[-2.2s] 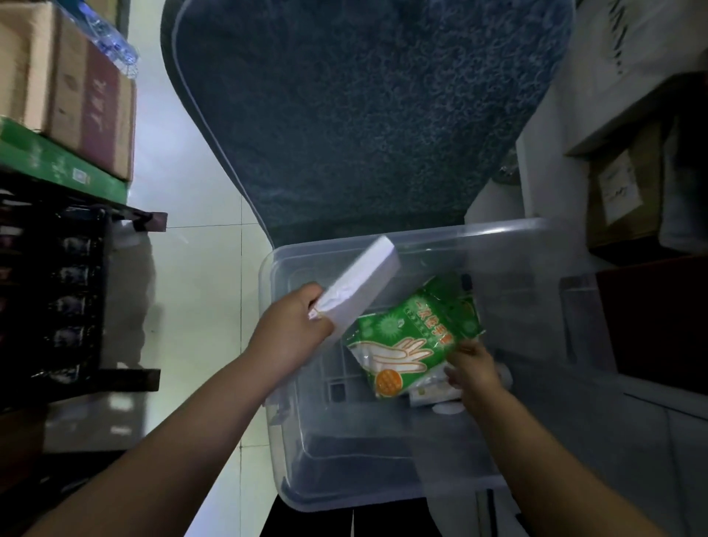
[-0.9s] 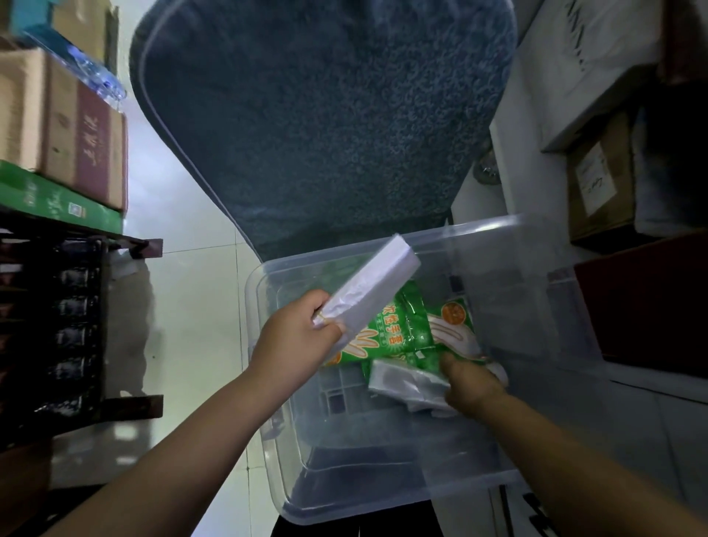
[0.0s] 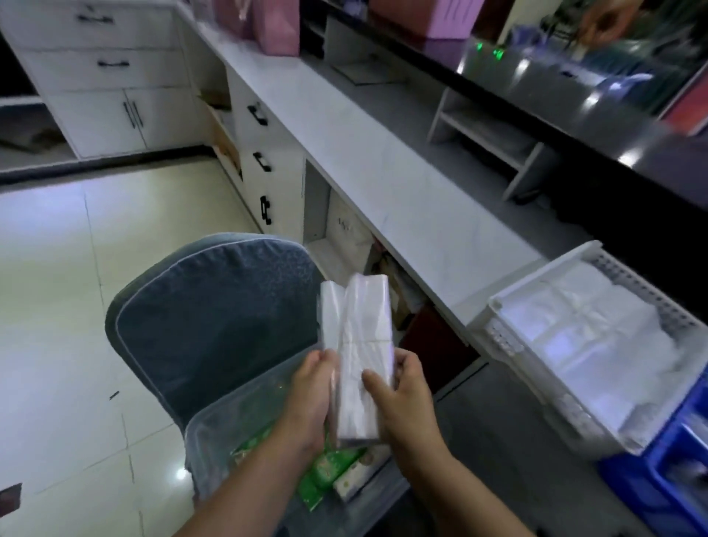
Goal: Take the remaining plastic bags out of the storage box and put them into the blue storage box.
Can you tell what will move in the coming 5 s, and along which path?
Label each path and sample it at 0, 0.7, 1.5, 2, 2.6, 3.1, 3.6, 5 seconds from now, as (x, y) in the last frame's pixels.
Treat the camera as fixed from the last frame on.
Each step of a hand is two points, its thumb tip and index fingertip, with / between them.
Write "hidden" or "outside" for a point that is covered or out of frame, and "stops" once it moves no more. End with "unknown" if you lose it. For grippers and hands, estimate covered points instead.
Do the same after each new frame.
bundle of folded plastic bags: (356, 354) (606, 402) outside outside outside outside outside outside
left hand: (337, 352)/(347, 353) (602, 419)/(629, 400) outside outside outside outside outside outside
right hand: (362, 373)/(376, 354) (653, 410)/(626, 338) outside outside outside outside outside outside

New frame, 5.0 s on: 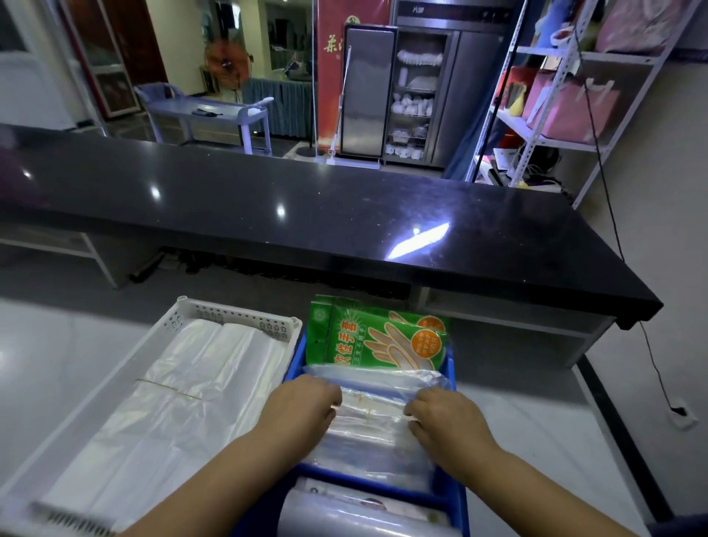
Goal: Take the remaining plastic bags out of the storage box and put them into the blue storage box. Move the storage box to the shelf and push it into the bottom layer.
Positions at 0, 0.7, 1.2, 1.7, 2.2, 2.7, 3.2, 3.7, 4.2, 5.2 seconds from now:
left hand: (332, 402)/(337, 399) (250, 466)/(266, 441) outside unknown
right hand: (410, 412)/(402, 411) (381, 404)/(380, 415) outside outside outside outside outside outside unknown

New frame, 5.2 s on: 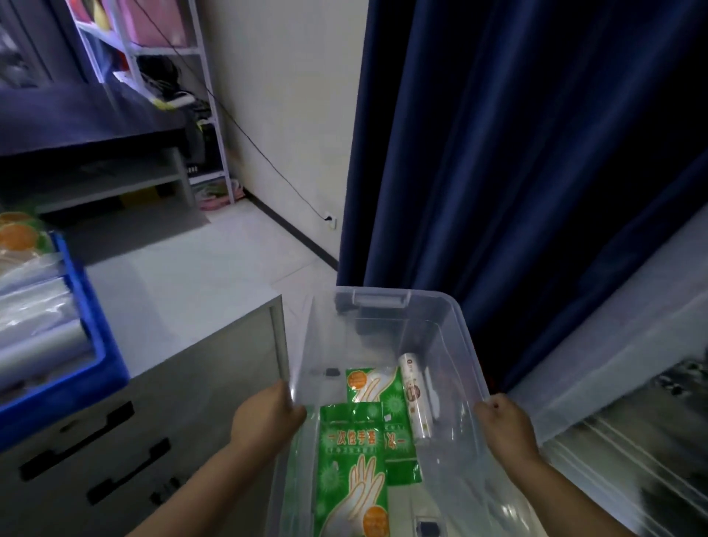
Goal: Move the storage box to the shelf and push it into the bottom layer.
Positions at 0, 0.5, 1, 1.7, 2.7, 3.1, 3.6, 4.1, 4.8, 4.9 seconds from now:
clear plastic storage box: (393, 421) (388, 299) (359, 248) (305, 206) (232, 160) (186, 143) (124, 135) (45, 136) outside outside
green pack of disposable gloves: (352, 471) (353, 351) (340, 298) (302, 253) (239, 201) (195, 181) (138, 170) (66, 171) outside outside
left hand: (301, 404)/(286, 406) (328, 260)/(320, 258) (314, 232)/(306, 232) (263, 201)/(258, 200) (200, 154)/(197, 154) (148, 141)/(145, 143) (90, 135)/(87, 136) (9, 138)/(7, 139) outside outside
right hand: (479, 405)/(481, 421) (451, 283)/(451, 290) (402, 220)/(405, 221) (335, 177)/(337, 172) (247, 135)/(250, 133) (201, 120)/(205, 116) (132, 112)/(135, 108) (47, 111)/(51, 109) outside outside

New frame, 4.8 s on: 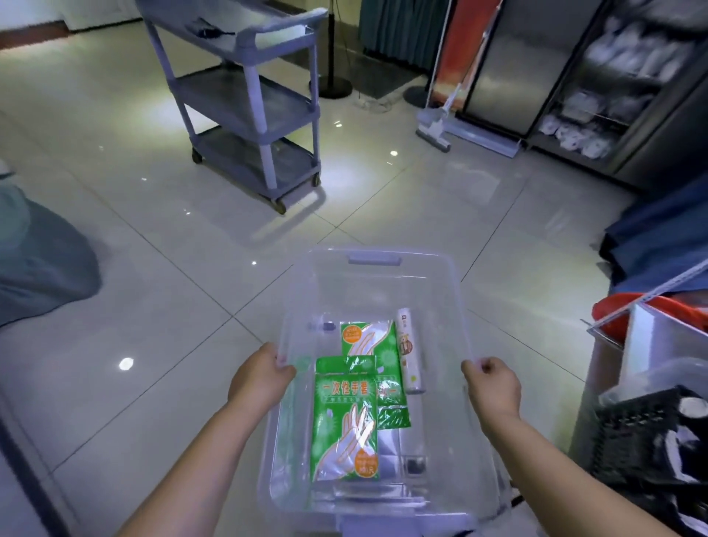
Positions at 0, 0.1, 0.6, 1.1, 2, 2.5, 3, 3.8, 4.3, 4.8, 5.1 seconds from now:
clear plastic storage box: (376, 390) (392, 349) (443, 223) (505, 176) (569, 241) (549, 276) (542, 287) (553, 278) stops
clear plastic box lid: hidden hidden hidden (623, 492) (623, 492) (623, 492) (623, 492) (623, 492) (640, 439) (567, 366) (537, 363)
green pack of disposable gloves: (345, 419) (358, 379) (411, 249) (472, 191) (540, 247) (527, 281) (523, 291) (520, 296) stops
left hand: (288, 367)/(281, 364) (312, 326)/(306, 324) (380, 205)/(375, 201) (462, 151)/(459, 148) (547, 217)/(542, 217) (523, 256)/(520, 254) (518, 264)/(516, 264) (608, 269)/(611, 273) (608, 278)/(610, 283) (604, 280)/(602, 278) (578, 267)/(581, 265)
right hand: (470, 368)/(472, 378) (478, 336)/(481, 345) (506, 227)/(506, 232) (562, 200)/(557, 204) (599, 277)/(597, 279) (568, 310)/(574, 303) (562, 322)/(557, 322) (706, 349)/(704, 347) (652, 309)/(652, 311) (586, 288)/(586, 290) (572, 337)/(564, 346)

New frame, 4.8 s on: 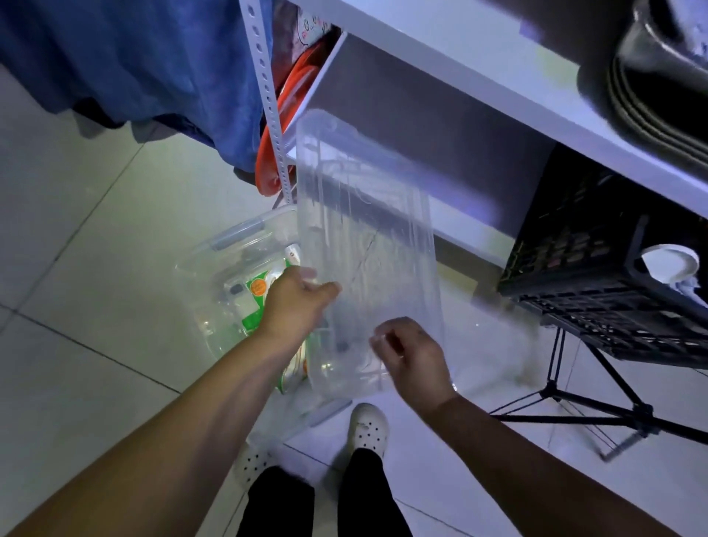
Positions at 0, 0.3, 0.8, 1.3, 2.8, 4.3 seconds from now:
clear plastic storage box: (260, 321) (260, 321) (260, 321) (260, 321) (304, 286) (323, 298)
clear plastic box lid: (367, 255) (349, 279) (294, 320) (293, 302) (323, 272) (335, 314)
green pack of disposable gloves: (285, 360) (285, 360) (285, 360) (285, 360) (285, 360) (326, 325)
left hand: (338, 282)/(322, 274) (275, 310)/(272, 307) (229, 388)/(224, 391) (235, 382)/(231, 396) (343, 356)/(342, 323) (226, 256)/(216, 260)
right hand: (374, 338)/(378, 338) (429, 331)/(436, 338) (367, 335)/(377, 330) (362, 332)/(374, 332) (401, 313)/(405, 321) (409, 338)/(411, 334)

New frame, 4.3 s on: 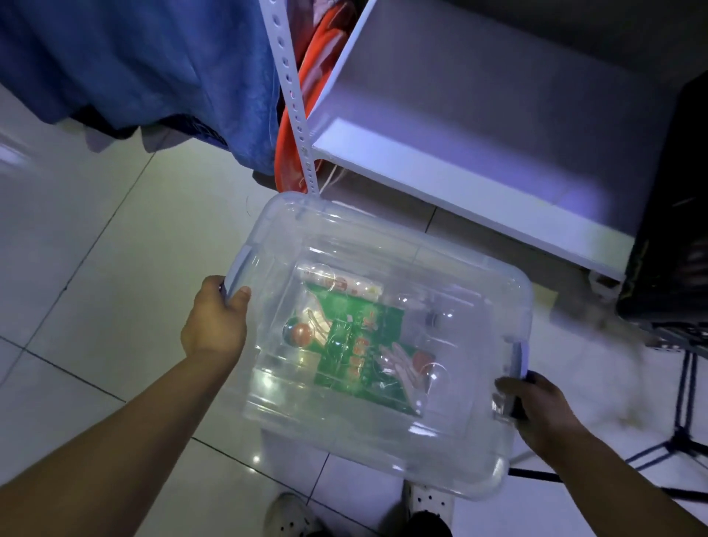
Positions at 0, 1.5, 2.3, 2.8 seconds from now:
clear plastic storage box: (376, 345) outside outside (467, 14)
clear plastic box lid: (376, 338) (583, 112) outside (469, 7)
green pack of disposable gloves: (374, 368) (449, 193) hidden hidden
left hand: (239, 286)/(227, 292) (401, 219)/(382, 189) (331, 27)/(328, 12) outside
right hand: (495, 389)/(497, 383) (660, 281)/(639, 299) (489, 136)/(499, 117) (530, 198)/(523, 180)

